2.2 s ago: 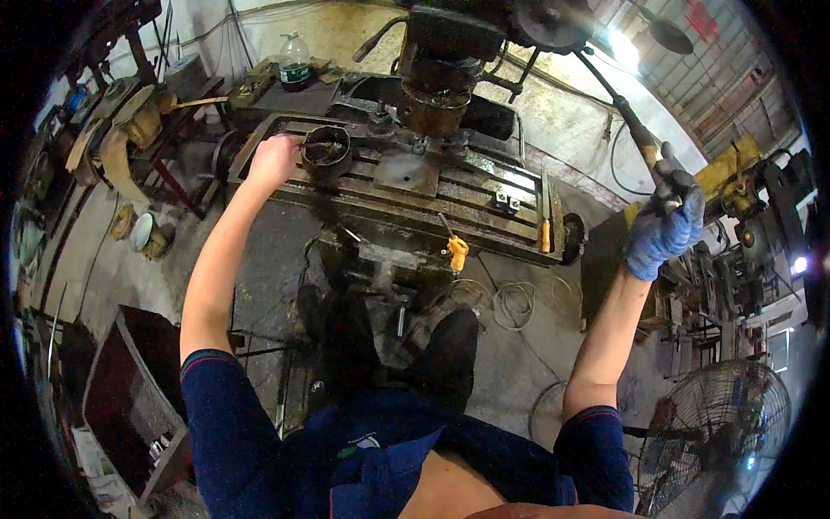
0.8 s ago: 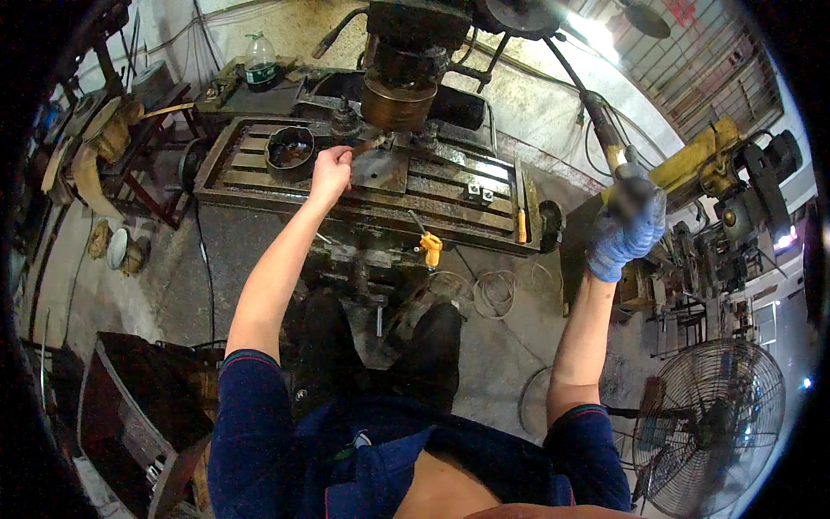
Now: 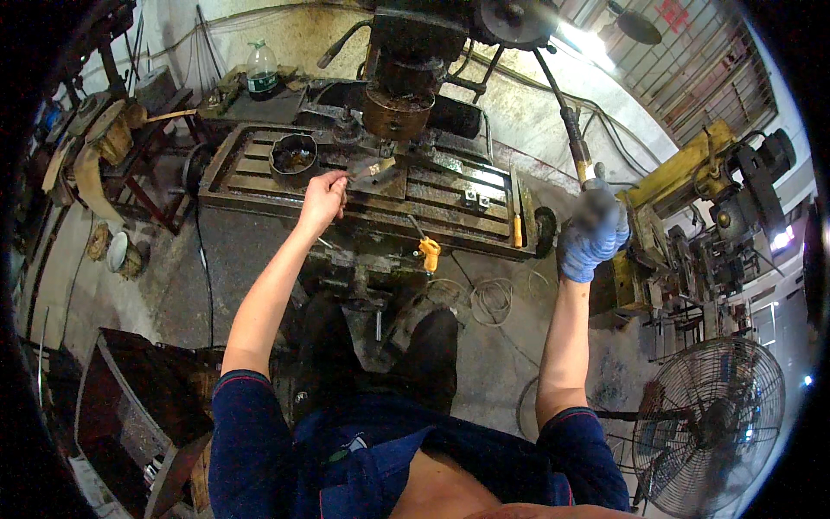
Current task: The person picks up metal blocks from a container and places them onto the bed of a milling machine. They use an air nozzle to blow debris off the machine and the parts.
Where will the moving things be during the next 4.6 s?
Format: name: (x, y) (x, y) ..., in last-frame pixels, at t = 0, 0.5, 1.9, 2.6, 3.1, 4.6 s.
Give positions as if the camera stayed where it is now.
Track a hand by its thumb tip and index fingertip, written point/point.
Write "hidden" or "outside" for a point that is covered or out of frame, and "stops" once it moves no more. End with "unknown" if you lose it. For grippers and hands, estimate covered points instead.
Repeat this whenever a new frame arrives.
yellow air nozzle: (428, 248) (428, 248) (428, 248) (428, 249) (478, 239) (399, 242)
wooden-handled oil brush: (368, 171) (363, 168) (342, 147) (287, 157) stops
long machine feed lever: (577, 143) (582, 136) hidden (656, 53) stops
left hand: (344, 179)/(350, 176) (341, 177)/(346, 172) (321, 163)/(322, 152) (274, 186)/(266, 171) (314, 261)/(319, 249) (316, 258)/(320, 249)
right hand: (612, 210)/(598, 196) (629, 194)/(614, 177) (712, 138)/(718, 126) (426, 270)/(429, 265) (453, 255)/(471, 240) (404, 268)/(430, 266)

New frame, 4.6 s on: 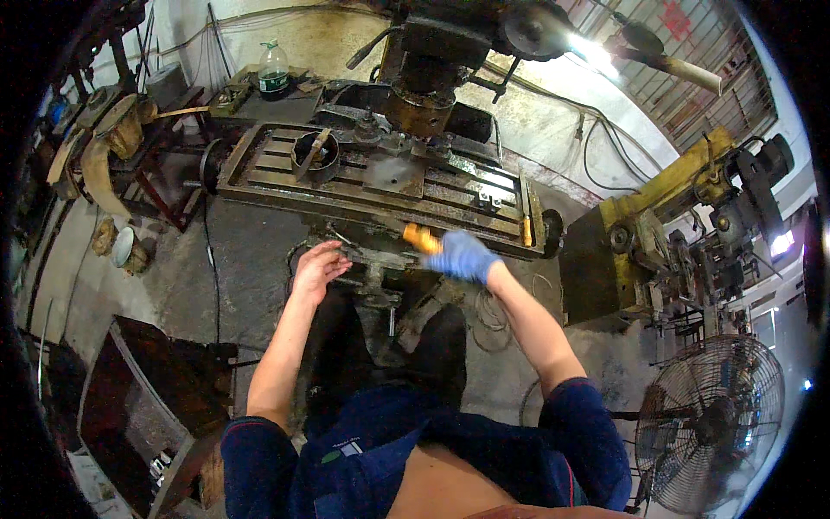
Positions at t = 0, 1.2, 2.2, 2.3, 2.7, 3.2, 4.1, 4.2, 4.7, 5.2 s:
yellow air nozzle: (419, 237) (363, 305) (380, 297) (382, 296) (385, 296) (390, 296) (390, 296) (390, 295) (376, 306) (437, 259)
small metal block: hidden hidden hidden hidden hidden hidden hidden hidden (119, 328) (355, 209)
left hand: (336, 253)/(339, 244) (149, 449)/(134, 442) (145, 486)/(135, 477) (146, 484)/(136, 476) (149, 482)/(147, 480) (145, 481)/(142, 481) (143, 490)/(140, 486) (140, 486)/(136, 481) (112, 328)/(115, 329) (355, 209)/(344, 208)
right hand: (423, 262)/(447, 261) (380, 328)/(391, 322) (389, 321)/(400, 313) (391, 320)/(402, 312) (395, 321)/(406, 312) (398, 322)/(405, 311) (396, 320)/(402, 310) (397, 320)/(403, 310) (386, 331)/(385, 313) (435, 282)/(442, 277)

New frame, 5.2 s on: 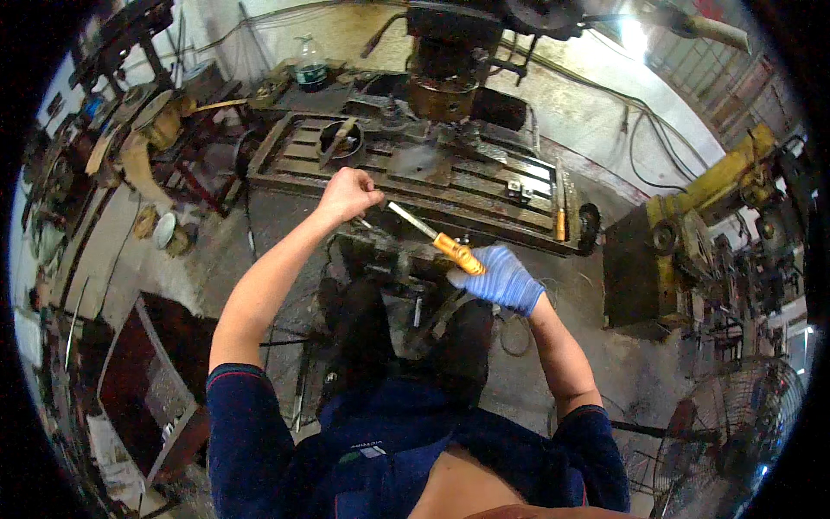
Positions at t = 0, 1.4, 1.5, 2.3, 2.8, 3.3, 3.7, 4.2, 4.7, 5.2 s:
yellow air nozzle: (454, 250) (471, 240) stops
long machine feed lever: (687, 25) (687, 25) (687, 25) (669, 86) (645, 99) (631, 110) (626, 118) (622, 126) (612, 140) (623, 123)
small metal block: (377, 197) (432, 147) (433, 145) (428, 140) (428, 138) (423, 136) (387, 151) hidden hidden hidden
left hand: (377, 197)/(367, 196) (426, 151)/(426, 147) (428, 150)/(426, 146) (428, 144)/(415, 140) (428, 144)/(414, 139) (425, 146)/(415, 137) (391, 163)/(392, 151) (189, 223)/(191, 203) (142, 421)/(132, 413) (162, 435)/(160, 429)
right hand: (452, 274)/(463, 269) (546, 261)/(547, 260) (545, 258)/(547, 254) (755, 135)/(729, 119) (717, 156)/(692, 165) (695, 180)/(671, 170) (682, 186)/(657, 185) (657, 192)/(637, 188) (647, 175)/(640, 171) (661, 172)/(655, 162)

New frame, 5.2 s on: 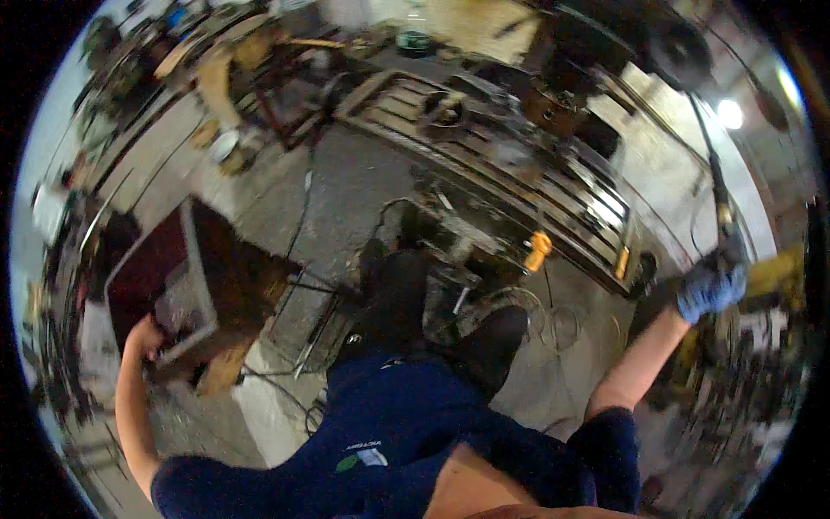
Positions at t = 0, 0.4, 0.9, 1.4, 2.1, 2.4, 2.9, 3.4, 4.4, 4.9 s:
yellow air nozzle: (538, 248) (538, 248) (538, 248) (538, 248) (587, 245) (541, 198) (543, 226) (573, 241) (540, 248) (542, 248)
long machine feed lever: (721, 195) (743, 190) (782, 158) stops
small metal block: hidden hidden (166, 162) (500, 173) (453, 185) (455, 199) (481, 177) (523, 145) (524, 147) (532, 143)
left hand: (160, 340)/(160, 333) (145, 333)/(141, 326) (159, 162)/(158, 149) (498, 180)/(505, 150) (442, 178)/(448, 174) (443, 192)/(451, 190) (476, 168)/(477, 172) (522, 150)/(506, 143) (517, 154)/(519, 147) (529, 147)/(521, 136)
right hand: (732, 250)/(729, 239) (769, 253)/(755, 233) (774, 235)/(781, 225) (551, 272)/(551, 269) (558, 250)/(580, 243) (535, 218)/(553, 224) (540, 249)/(558, 261) (564, 261)/(578, 271) (547, 271)/(554, 268) (679, 272)/(681, 268)

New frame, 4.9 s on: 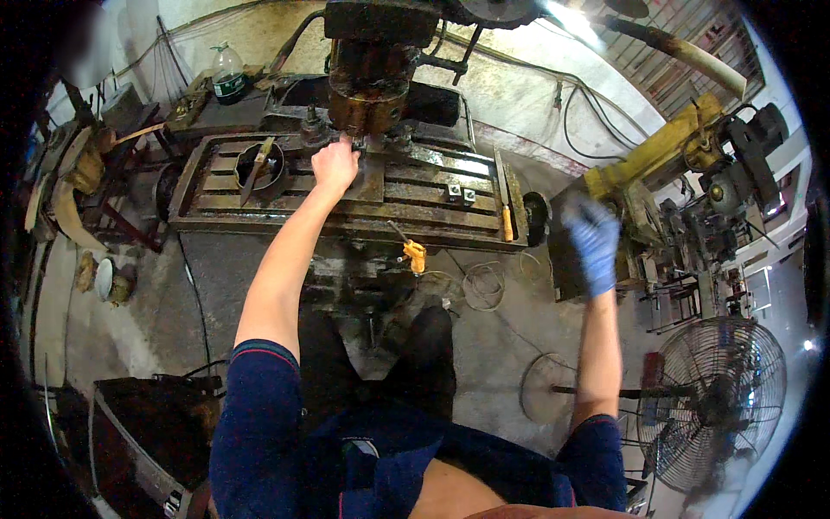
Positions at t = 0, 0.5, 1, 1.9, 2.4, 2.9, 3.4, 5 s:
wooden-handled oil brush: (257, 169) (257, 169) (257, 169) (312, 160) (340, 149) (345, 165) (346, 164) (327, 151)
long machine feed lever: (678, 49) (628, 86) (607, 107) (600, 120) (595, 128) (580, 136) (580, 137) hidden
left hand: (356, 155)/(344, 148) (354, 155)/(340, 154) (353, 155)/(339, 152) (291, 173)/(296, 169) (326, 158)/(326, 155) (326, 175)/(329, 169) (329, 175)/(330, 167) (310, 167)/(310, 156)
right hand: (566, 211)/(567, 204) (722, 152)/(694, 126) (665, 160)/(652, 153) (665, 190)/(638, 178) (655, 191)/(623, 186) (631, 200)/(602, 202) (624, 205)/(596, 199) (715, 104)/(724, 90)

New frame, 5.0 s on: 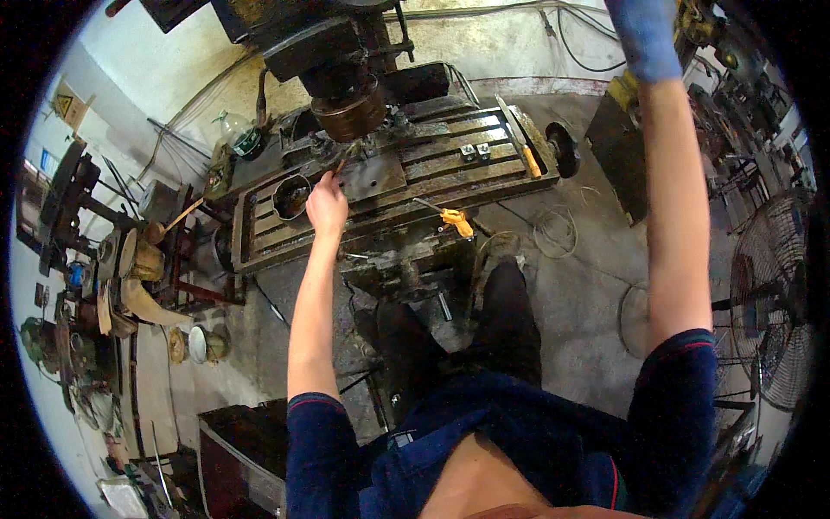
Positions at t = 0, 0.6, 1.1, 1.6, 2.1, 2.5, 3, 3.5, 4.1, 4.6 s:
yellow air nozzle: (455, 221) (457, 218) (459, 214) (399, 167) (428, 259) (433, 299) (401, 320) (393, 324) (406, 320) (413, 312)
wooden-handled oil brush: (344, 162) (288, 198) (286, 205) stops
left hand: (335, 180)/(332, 172) (290, 220)/(279, 210) (279, 265)/(276, 261) (305, 286)/(300, 281) (333, 273)/(338, 269) (365, 269)/(373, 267) (279, 489)/(262, 469) (280, 514)/(270, 515) (274, 503)/(273, 501) (274, 492)/(267, 484)
right hand: outside (464, 235)/(467, 228) (448, 233)/(460, 197) (406, 183)/(424, 175) (443, 274)/(464, 261) (439, 314)/(456, 300) (412, 343)/(416, 330) (406, 345)/(413, 333) (420, 337)/(423, 328) (424, 332)/(430, 322)

